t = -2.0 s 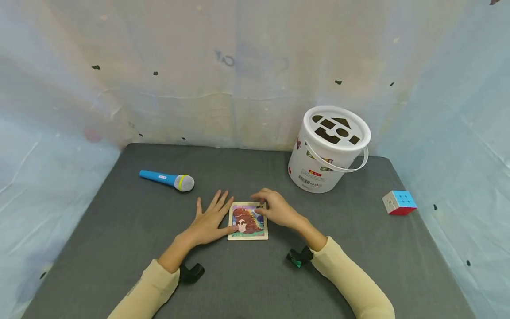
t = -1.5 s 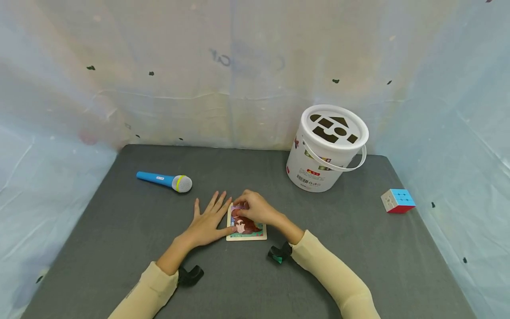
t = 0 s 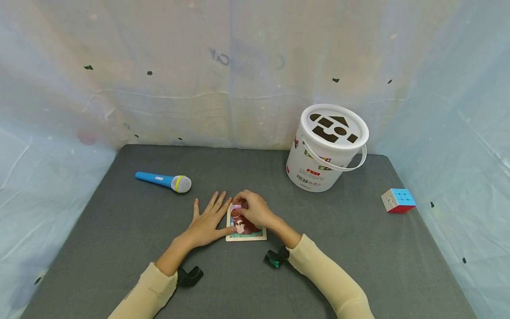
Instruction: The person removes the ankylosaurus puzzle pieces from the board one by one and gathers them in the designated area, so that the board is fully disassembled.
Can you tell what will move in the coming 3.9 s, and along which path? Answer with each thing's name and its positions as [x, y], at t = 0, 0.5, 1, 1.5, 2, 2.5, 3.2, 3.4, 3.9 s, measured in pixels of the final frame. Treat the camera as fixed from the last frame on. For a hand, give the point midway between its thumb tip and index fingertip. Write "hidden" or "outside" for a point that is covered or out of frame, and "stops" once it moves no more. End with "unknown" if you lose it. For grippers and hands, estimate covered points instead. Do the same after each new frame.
purple and red corner puzzle piece: [237, 210] [244, 202] [272, 200] [275, 205] stops
right hand: [231, 208] [240, 199] [267, 197] [271, 202] [272, 203] [270, 205] stops

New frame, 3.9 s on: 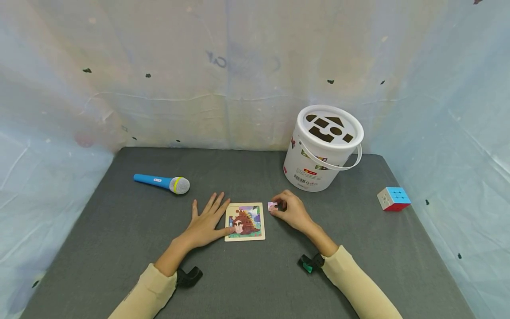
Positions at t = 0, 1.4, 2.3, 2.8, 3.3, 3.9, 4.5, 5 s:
right hand: [268, 208] [265, 205] [234, 212] stops

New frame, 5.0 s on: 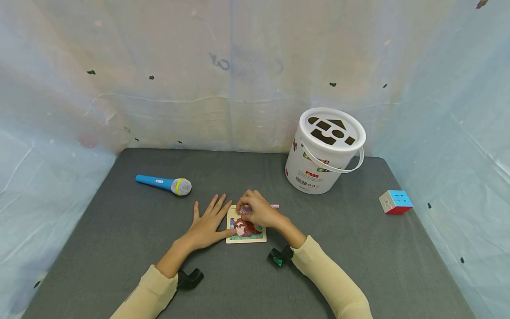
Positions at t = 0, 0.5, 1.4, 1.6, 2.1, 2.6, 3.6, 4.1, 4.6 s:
purple, red and yellow edge puzzle piece: [245, 211] [246, 211] [246, 209] [256, 207] [289, 207] stops
right hand: [235, 216] [236, 214] [240, 209] [251, 207] [285, 207] stops

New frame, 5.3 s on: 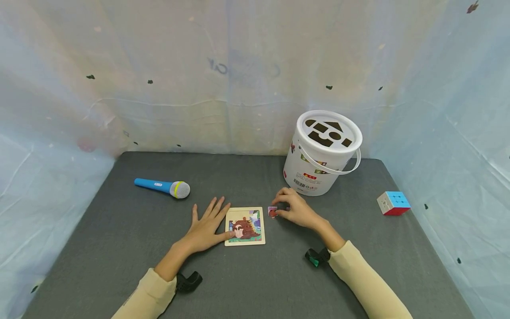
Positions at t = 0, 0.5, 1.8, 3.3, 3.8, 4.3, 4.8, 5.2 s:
purple, white and green corner puzzle piece: [255, 215] [255, 215] [254, 217] [254, 214] [259, 212] [286, 212] [305, 212] [308, 213]
right hand: [270, 211] [250, 218] [247, 222] [246, 215] [252, 212] [281, 210] [300, 212] [303, 212]

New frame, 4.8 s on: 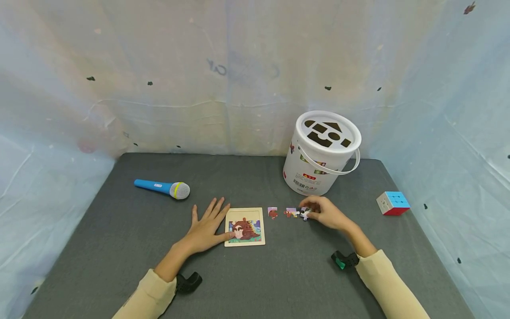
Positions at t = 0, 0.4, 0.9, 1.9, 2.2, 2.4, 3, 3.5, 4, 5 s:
right hand: [299, 212] [302, 212] [302, 213] [301, 214] [300, 214] [301, 214] [300, 214] [301, 218] [301, 218] [273, 212]

